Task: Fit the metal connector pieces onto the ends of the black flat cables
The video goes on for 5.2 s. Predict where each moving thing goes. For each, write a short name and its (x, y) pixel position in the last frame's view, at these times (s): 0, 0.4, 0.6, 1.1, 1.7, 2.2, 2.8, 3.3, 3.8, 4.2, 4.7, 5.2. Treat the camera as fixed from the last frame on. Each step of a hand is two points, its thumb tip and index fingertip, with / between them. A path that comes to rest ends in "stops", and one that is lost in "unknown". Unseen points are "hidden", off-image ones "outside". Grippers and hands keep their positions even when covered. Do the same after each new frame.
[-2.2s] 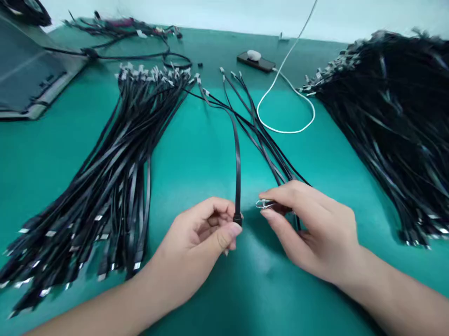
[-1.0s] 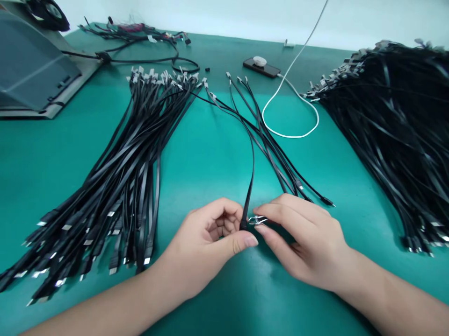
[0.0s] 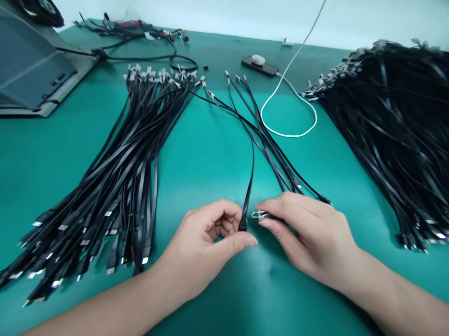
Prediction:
small metal clipper: (261, 215) (258, 214) (266, 193) (257, 200) (253, 200) (252, 200) (254, 196) (254, 191) (187, 139) hidden hidden hidden
bundle of black flat cables: (123, 168) (123, 168) (123, 168) (123, 146) (125, 146) (115, 146) (121, 150) (119, 155) (119, 154) (119, 155) (118, 146) (122, 146)
single black flat cable: (253, 152) (238, 146) (253, 147) (255, 151) (255, 151) (255, 151) (255, 151) (255, 151) (232, 126) (242, 130) (252, 133) (266, 135)
left hand: (257, 234)/(240, 231) (252, 230)/(254, 241) (253, 254)/(260, 252) (142, 185)/(126, 173) (132, 184)/(130, 184) (112, 182)/(117, 192) (143, 163)/(135, 158) (147, 173)/(140, 177) (142, 174)/(139, 177) (124, 184)/(142, 175) (124, 170)/(105, 143) (117, 169)/(97, 146)
right hand: (266, 219)/(258, 213) (261, 219)/(253, 218) (266, 199)/(263, 197) (260, 203)/(257, 203) (260, 202)/(256, 207) (257, 201)/(253, 206) (257, 202)/(248, 200) (254, 193)/(251, 194) (184, 141)/(193, 148) (205, 111)/(209, 106) (194, 119)/(196, 112) (211, 128)/(213, 121)

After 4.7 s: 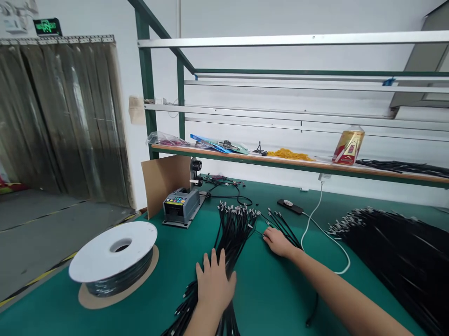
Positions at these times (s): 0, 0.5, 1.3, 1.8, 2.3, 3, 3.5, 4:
small metal clipper: hidden hidden hidden hidden (328, 309) outside outside hidden
bundle of black flat cables: (226, 252) (227, 252) (228, 251) (228, 250) (230, 258) (223, 298) outside outside
single black flat cable: (302, 257) (315, 262) (310, 282) (316, 278) (319, 279) (319, 279) hidden hidden
left hand: (231, 271)/(222, 249) (227, 269)/(218, 250) (228, 269)/(219, 251) (228, 269)/(216, 252) (231, 276)/(224, 274) (242, 281)/(242, 285) (238, 307)/(245, 305) (273, 312)/(277, 310)
right hand: (262, 239)/(262, 234) (274, 249)/(274, 243) (269, 230)/(267, 231) (288, 215)/(288, 215) (334, 317)/(327, 317) outside outside outside

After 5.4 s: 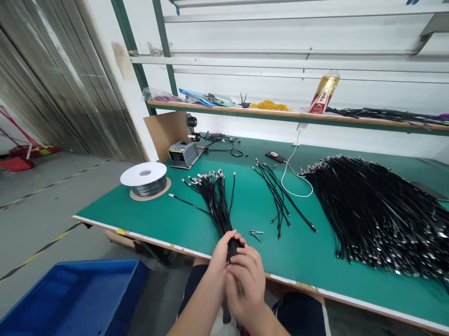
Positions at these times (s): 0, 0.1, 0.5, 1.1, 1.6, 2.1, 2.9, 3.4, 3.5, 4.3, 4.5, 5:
small metal clipper: (255, 234) (255, 234) (255, 234) (255, 234) (252, 233) (249, 206) (251, 207) (252, 207) (252, 210) (251, 210) (252, 209) (252, 214)
bundle of black flat cables: (227, 229) (223, 231) (205, 247) (209, 213) (218, 199) (230, 197) (232, 201) stops
right hand: (234, 276)/(227, 273) (228, 290)/(223, 282) (217, 217)/(206, 231) (203, 164)/(201, 167) (247, 230)/(248, 223) (247, 204)/(244, 209) (245, 201)/(247, 210) (251, 203)/(247, 207) (251, 207)/(247, 207) (242, 203)/(242, 207) (242, 203)/(243, 207) (250, 212)/(246, 206)

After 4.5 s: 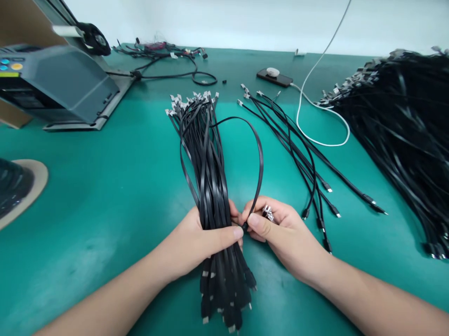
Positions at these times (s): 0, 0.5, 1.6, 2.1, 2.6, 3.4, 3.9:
small metal clipper: (268, 214) (266, 219) (248, 222) (256, 213) (256, 214) (265, 243) (259, 238)
single black flat cable: (260, 147) (258, 141) (260, 138) (259, 139) (255, 151) (260, 151) (260, 151)
left hand: (246, 230)/(236, 217) (250, 233)/(234, 219) (251, 232)/(236, 220) (250, 231)/(235, 218) (246, 225)/(239, 220) (237, 231)/(239, 214) (240, 217)/(238, 216)
right hand: (244, 214)/(245, 221) (265, 225)/(252, 214) (251, 223)/(247, 219) (255, 216)/(251, 210) (257, 215)/(244, 212) (240, 249)/(246, 244) (228, 241)/(236, 239)

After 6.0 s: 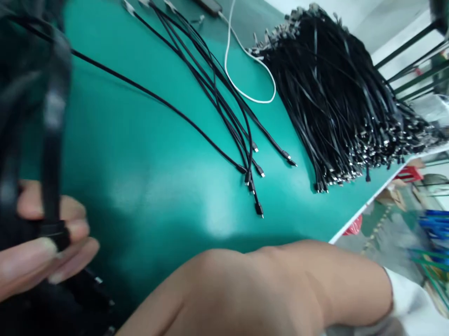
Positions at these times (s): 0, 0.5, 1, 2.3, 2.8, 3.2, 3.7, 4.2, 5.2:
small metal clipper: hidden hidden (172, 209) (121, 212) (131, 264) (133, 206) (120, 194) (100, 233) (153, 118)
single black flat cable: hidden hidden hidden hidden hidden (86, 118) (91, 107) (88, 105) (78, 134)

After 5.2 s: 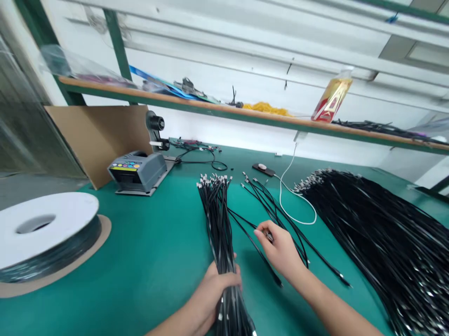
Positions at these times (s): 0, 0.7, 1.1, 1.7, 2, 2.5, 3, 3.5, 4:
bundle of black flat cables: (224, 252) (208, 247) (208, 253) (193, 243) (194, 242) (195, 240) stops
single black flat cable: (249, 223) (265, 223) (265, 195) (291, 161) (291, 163) (284, 218) (302, 231) (307, 234) (304, 229)
single black flat cable: (247, 233) (262, 218) (261, 193) (288, 162) (289, 165) (282, 218) (299, 231) (304, 234) (301, 228)
single black flat cable: (249, 239) (260, 218) (259, 193) (293, 163) (293, 165) (285, 220) (304, 234) (309, 237) (307, 231)
left hand: (242, 278)/(237, 259) (224, 244)/(216, 262) (221, 246)/(216, 268) (208, 232)/(202, 252) (210, 232)/(204, 252) (211, 232)/(205, 251) stops
right hand: (254, 228)/(256, 234) (244, 214)/(247, 211) (242, 173)/(245, 169) (270, 152)/(275, 150) (274, 153)/(277, 149) (267, 212)/(269, 209) (290, 229)/(289, 223) (295, 237)/(294, 230) (285, 226)/(286, 222)

